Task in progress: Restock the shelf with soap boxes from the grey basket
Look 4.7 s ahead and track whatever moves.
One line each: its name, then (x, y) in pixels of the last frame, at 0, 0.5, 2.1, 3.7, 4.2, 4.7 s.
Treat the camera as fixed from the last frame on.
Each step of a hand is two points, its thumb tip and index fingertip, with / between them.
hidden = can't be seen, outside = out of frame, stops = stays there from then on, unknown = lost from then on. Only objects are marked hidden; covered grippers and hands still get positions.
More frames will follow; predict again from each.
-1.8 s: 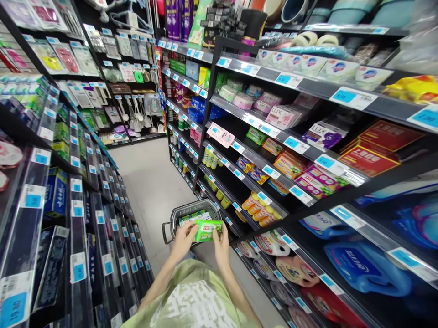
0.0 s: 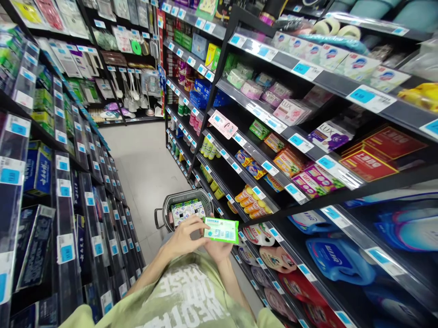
green soap pack: (221, 231) (203, 230) (189, 226) hidden hidden (256, 129)
left hand: (208, 238)/(210, 231) (201, 238)/(212, 215) (190, 210)/(191, 203) unknown
right hand: (227, 226)/(212, 217) (209, 228)/(198, 222) (194, 233)/(194, 226) unknown

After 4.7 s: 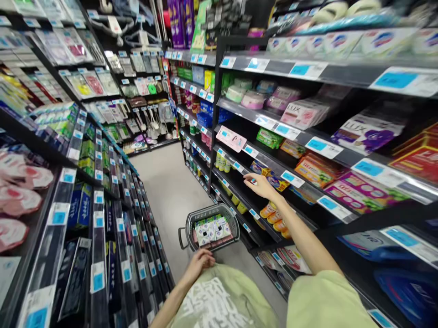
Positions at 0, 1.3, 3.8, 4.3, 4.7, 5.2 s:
white Safeguard soap box: hidden hidden hidden hidden (210, 227) (211, 236)
right hand: (245, 181)/(242, 179) (233, 256)/(235, 256) unknown

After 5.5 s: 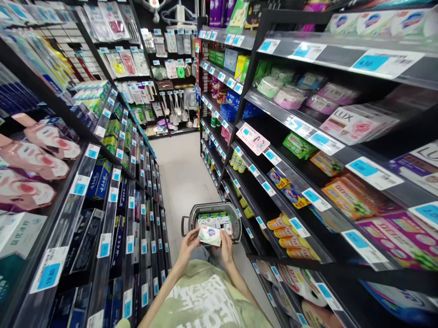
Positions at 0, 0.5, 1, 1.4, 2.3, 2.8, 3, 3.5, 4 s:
white Safeguard soap box: (210, 236) (207, 231) (216, 236) (226, 233) (234, 239) (180, 259) (175, 261) (167, 246) (166, 241)
left hand: (200, 237)/(199, 229) (201, 238)/(196, 232) (202, 253)/(206, 253) (202, 261)/(205, 263) (185, 286)/(191, 286) (176, 297)/(176, 290) (179, 275)/(182, 266) (166, 266)/(152, 241) (154, 261)/(149, 228)
right hand: (221, 230)/(216, 234) (213, 233)/(213, 231) (224, 233)/(210, 228) (236, 232)/(217, 236) (241, 244)/(217, 218) (197, 249)/(176, 242) unknown

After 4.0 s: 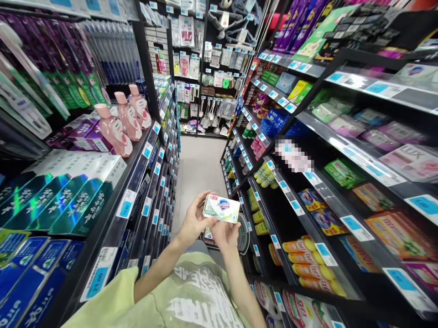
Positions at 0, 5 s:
left hand: (218, 218)/(210, 193) (187, 247)/(184, 244)
right hand: (238, 221)/(222, 203) (215, 249)/(213, 242)

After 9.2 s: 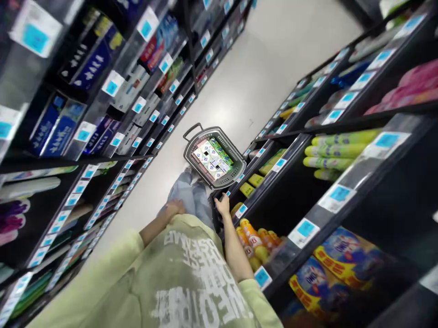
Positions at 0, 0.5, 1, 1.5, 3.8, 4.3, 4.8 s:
white Safeguard soap box: (224, 166) (224, 166) (225, 164) (230, 168) hidden hidden (187, 145)
left hand: (186, 205)/(182, 200) (181, 201)/(177, 188) (182, 189)/(179, 172) (183, 190)/(180, 174) unknown
right hand: (215, 196)/(220, 191) (221, 174)/(227, 172) (220, 164)/(225, 160) (229, 167)/(235, 167) unknown

